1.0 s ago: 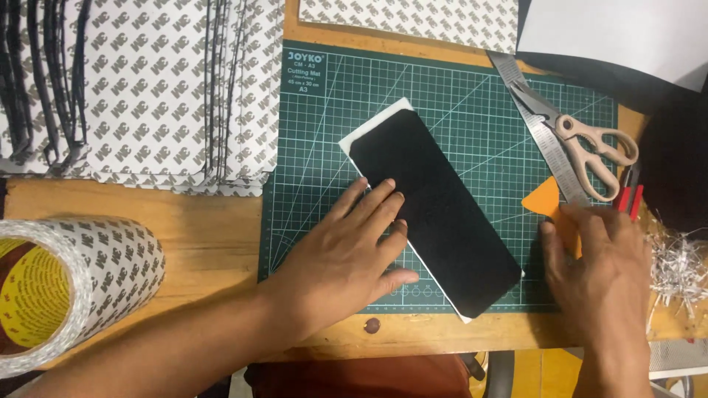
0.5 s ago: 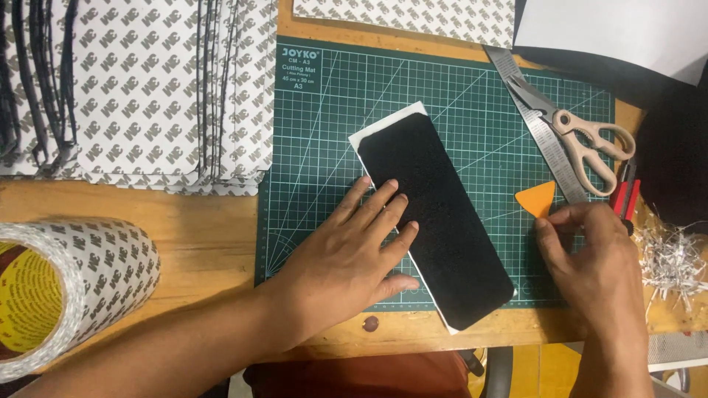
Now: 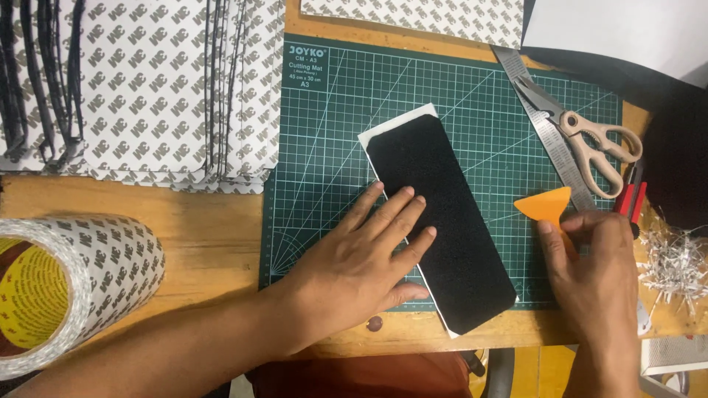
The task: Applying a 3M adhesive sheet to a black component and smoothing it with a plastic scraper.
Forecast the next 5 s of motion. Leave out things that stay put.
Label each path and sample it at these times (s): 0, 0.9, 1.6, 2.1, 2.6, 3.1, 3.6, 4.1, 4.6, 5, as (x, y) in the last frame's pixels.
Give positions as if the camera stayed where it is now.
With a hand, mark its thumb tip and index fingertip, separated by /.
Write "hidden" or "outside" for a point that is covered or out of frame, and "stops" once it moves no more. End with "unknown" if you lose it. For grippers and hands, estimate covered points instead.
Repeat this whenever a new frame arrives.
black panel on white adhesive sheet: (439, 221) (431, 218) (443, 216) (439, 213) (438, 213) (437, 215) (436, 210) (442, 203) (438, 185) (436, 186)
orange plastic scraper: (548, 208) (438, 234) (474, 320) (483, 267) (471, 195) (448, 123) (482, 216) (496, 300) (449, 219) (434, 139)
left hand: (428, 292)/(431, 230) (374, 212)/(403, 182) (431, 252)/(401, 186) (444, 277)/(437, 205) (441, 275)/(437, 202) (441, 276)/(428, 200) (443, 276)/(428, 196) (438, 257)/(437, 186) (444, 309)/(437, 273) (436, 319)/(426, 285)
right hand: (544, 230)/(574, 225) (450, 267)/(430, 227) (487, 371)/(469, 321) (485, 309)/(486, 263) (470, 227)/(470, 186) (450, 145)/(445, 114) (490, 253)/(479, 208) (510, 348)/(497, 300) (455, 253)/(446, 215) (437, 165)/(427, 134)

